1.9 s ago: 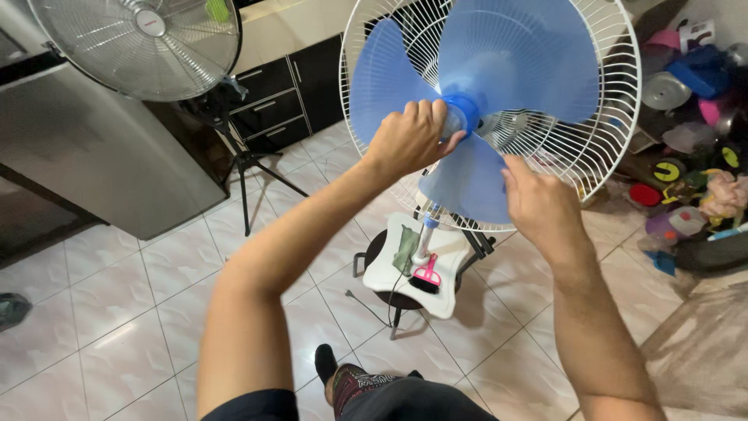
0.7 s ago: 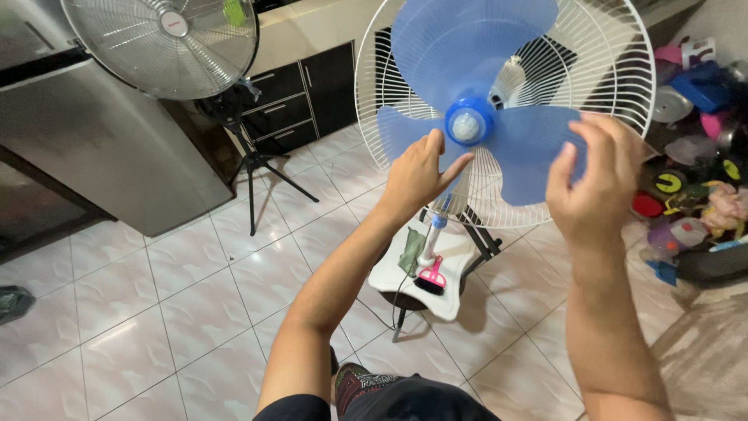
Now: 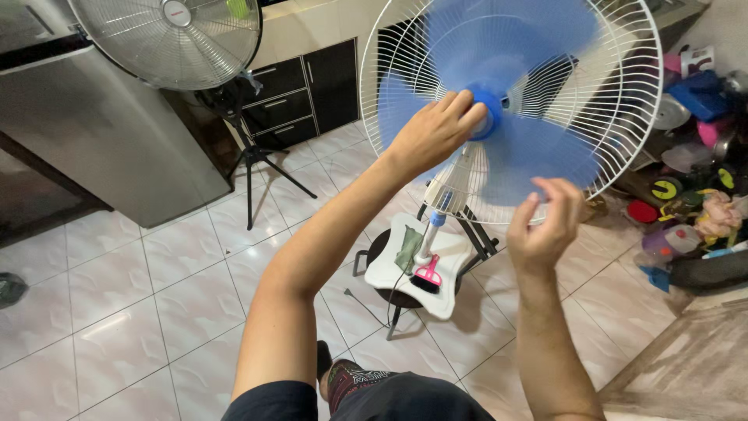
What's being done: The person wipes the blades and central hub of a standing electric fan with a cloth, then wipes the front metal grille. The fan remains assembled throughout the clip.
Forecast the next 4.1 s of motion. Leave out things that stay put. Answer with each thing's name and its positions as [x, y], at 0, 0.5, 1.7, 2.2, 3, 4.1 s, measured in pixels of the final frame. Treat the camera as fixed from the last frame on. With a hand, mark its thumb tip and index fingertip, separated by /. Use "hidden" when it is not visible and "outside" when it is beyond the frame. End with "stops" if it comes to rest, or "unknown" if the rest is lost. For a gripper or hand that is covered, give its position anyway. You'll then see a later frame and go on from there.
left hand: [468, 131]/[475, 112] [467, 144]/[470, 112] [488, 128]/[455, 122] [485, 133]/[447, 144] [483, 138]/[462, 117] [492, 146]/[467, 119]
right hand: [534, 194]/[540, 179] [535, 191]/[545, 178] [473, 183]/[470, 172] [485, 207]/[509, 176] [554, 203]/[602, 175] [593, 188]/[603, 160]

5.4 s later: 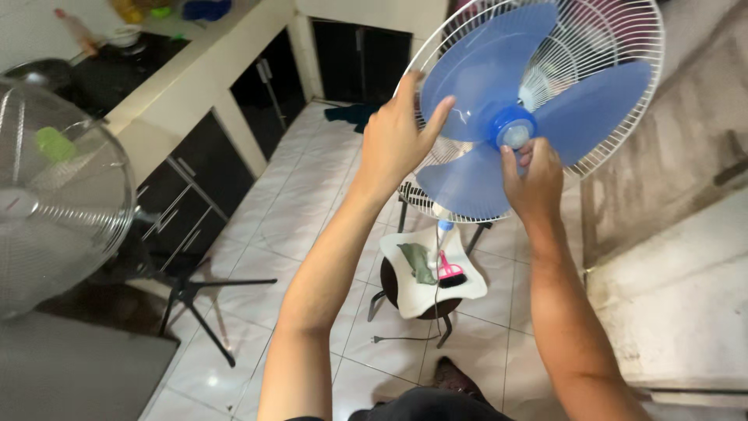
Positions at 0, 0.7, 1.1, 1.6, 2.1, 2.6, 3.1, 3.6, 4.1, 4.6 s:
white standing fan with blue blades: [512, 127] [524, 104] [508, 104] [492, 121] [508, 129] [476, 116] [471, 114] [500, 123] [499, 138] [500, 131]
left hand: [454, 101]/[421, 73] [449, 76]/[441, 81] [434, 70]/[422, 78] [407, 124]/[400, 119] [408, 135]/[401, 130] [411, 92]/[404, 89] [399, 161]/[413, 124] [426, 172]/[419, 147] [406, 119]/[399, 100] [438, 156]/[428, 124]
right hand: [504, 149]/[523, 155] [537, 113]/[541, 134] [525, 121]/[541, 139] [524, 136]/[518, 155] [528, 126]/[516, 148] [523, 133]/[512, 153] [536, 182]/[554, 177] [563, 201]/[593, 186] [632, 193]/[622, 168] [577, 201]/[613, 172]

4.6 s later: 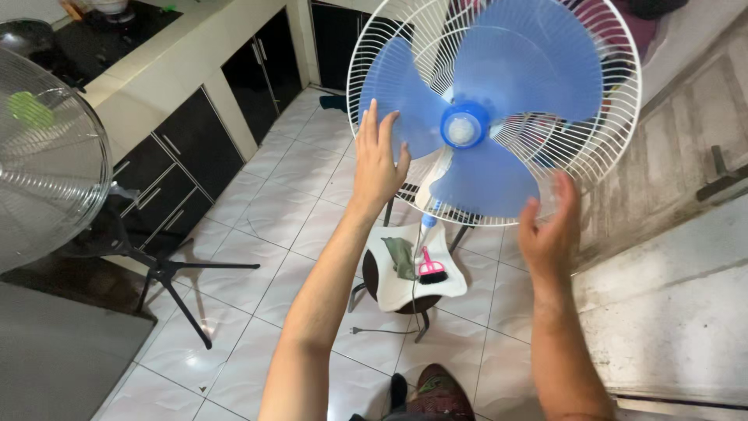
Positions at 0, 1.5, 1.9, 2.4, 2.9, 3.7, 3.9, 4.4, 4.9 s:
white standing fan with blue blades: [465, 124] [463, 119] [470, 117] [479, 121] [480, 118] [468, 128] [493, 128] [473, 125] [497, 116]
left hand: [404, 144]/[395, 112] [500, 141]/[476, 127] [501, 130]/[477, 125] [481, 121]/[456, 140] [515, 134]/[479, 134] [362, 170]/[364, 158] [393, 202]/[389, 187] [450, 199]/[433, 195] [516, 131]/[494, 125]
right hand: [533, 199]/[568, 172] [487, 217]/[471, 207] [523, 211]/[508, 204] [605, 178]/[624, 143] [631, 175]/[689, 141] [612, 187]/[602, 161] [619, 149]/[606, 131] [610, 153]/[598, 133] [607, 151]/[626, 124]

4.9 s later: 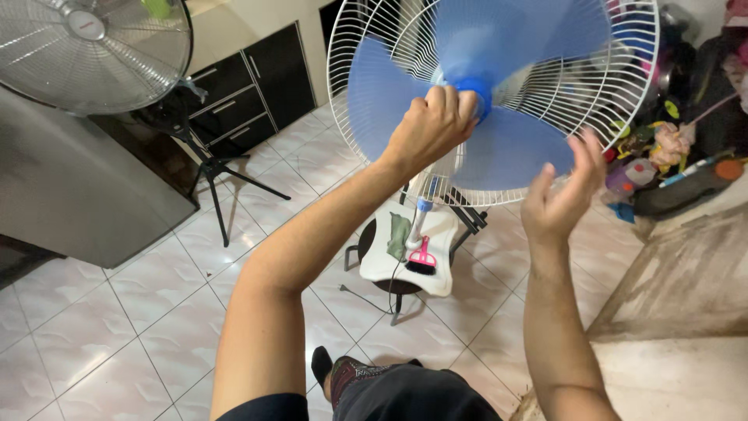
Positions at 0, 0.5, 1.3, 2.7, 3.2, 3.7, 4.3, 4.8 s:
white standing fan with blue blades: [472, 98] [465, 100] [480, 93] [471, 107] [471, 107] [471, 107] [463, 75] [462, 82]
green cloth: [399, 235] [399, 235] [399, 235] [398, 222] [408, 322] [436, 264] [456, 98] [457, 103]
left hand: [473, 114]/[451, 100] [467, 126]/[434, 113] [484, 112]/[465, 103] [346, 305]/[334, 287] [394, 280]/[391, 284] [451, 184]/[445, 176] [383, 63]/[399, 47] [373, 64]/[390, 47]
right hand: [549, 159]/[575, 135] [569, 179]/[593, 151] [530, 184]/[549, 157] [378, 243]/[379, 244] [421, 274]/[413, 264] [454, 240]/[441, 223] [443, 148]/[434, 109] [449, 99]/[478, 88]

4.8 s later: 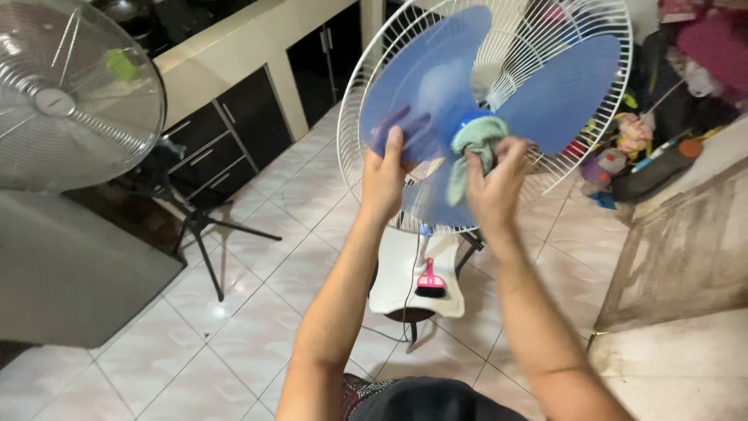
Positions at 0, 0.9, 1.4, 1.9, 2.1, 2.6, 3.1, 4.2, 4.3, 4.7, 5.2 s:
white standing fan with blue blades: [475, 127] [478, 139] [481, 137] [485, 141] [485, 134] [485, 146] [483, 143] [476, 143] [476, 141] [476, 143] [470, 140]
green cloth: [476, 150] [459, 149] [458, 158] [567, 183] [473, 129] [536, 215] [493, 201] [551, 122] [483, 121] [578, 185] [508, 162]
left hand: [395, 130]/[406, 109] [393, 126]/[407, 108] [395, 125]/[406, 106] [419, 143]/[417, 122] [420, 145]/[431, 129] [420, 144]/[435, 132] [416, 142]/[432, 132] [419, 135]/[431, 127] [418, 132]/[431, 126] [417, 131]/[432, 123] [413, 135]/[426, 126]
right hand: [469, 147]/[499, 136] [468, 165]/[456, 157] [453, 167]/[454, 172] [578, 194]/[586, 176] [493, 161]/[478, 130] [556, 208]/[571, 185] [503, 218]/[502, 207] [491, 168]/[492, 138] [474, 153]/[478, 132] [590, 200]/[595, 175] [501, 176]/[498, 174]

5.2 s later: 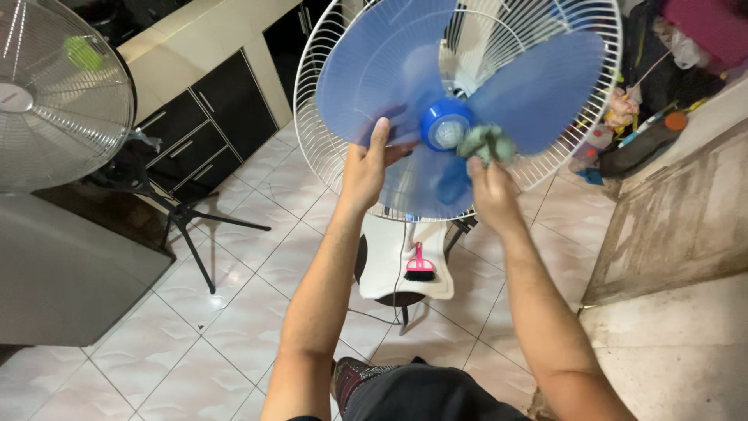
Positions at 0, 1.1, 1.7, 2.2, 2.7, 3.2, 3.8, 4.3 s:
white standing fan with blue blades: [446, 124] [451, 126] [463, 115] [465, 120] [463, 122] stops
green cloth: [484, 146] [568, 195] [413, 159] [408, 167] [415, 186] [461, 227] [386, 196] [396, 160]
left hand: [384, 120]/[398, 110] [387, 183]/[376, 155] [351, 171]/[391, 161] [361, 178]/[390, 172] [357, 180]/[387, 171] [344, 175]/[384, 166] [345, 170]/[387, 161] [352, 176]/[389, 167]
right hand: [479, 160]/[476, 158] [517, 178]/[544, 154] [387, 195]/[389, 170] [381, 200]/[401, 172] [392, 218]/[403, 203] [475, 230]/[462, 214] [390, 215]/[379, 189] [383, 206]/[383, 173]

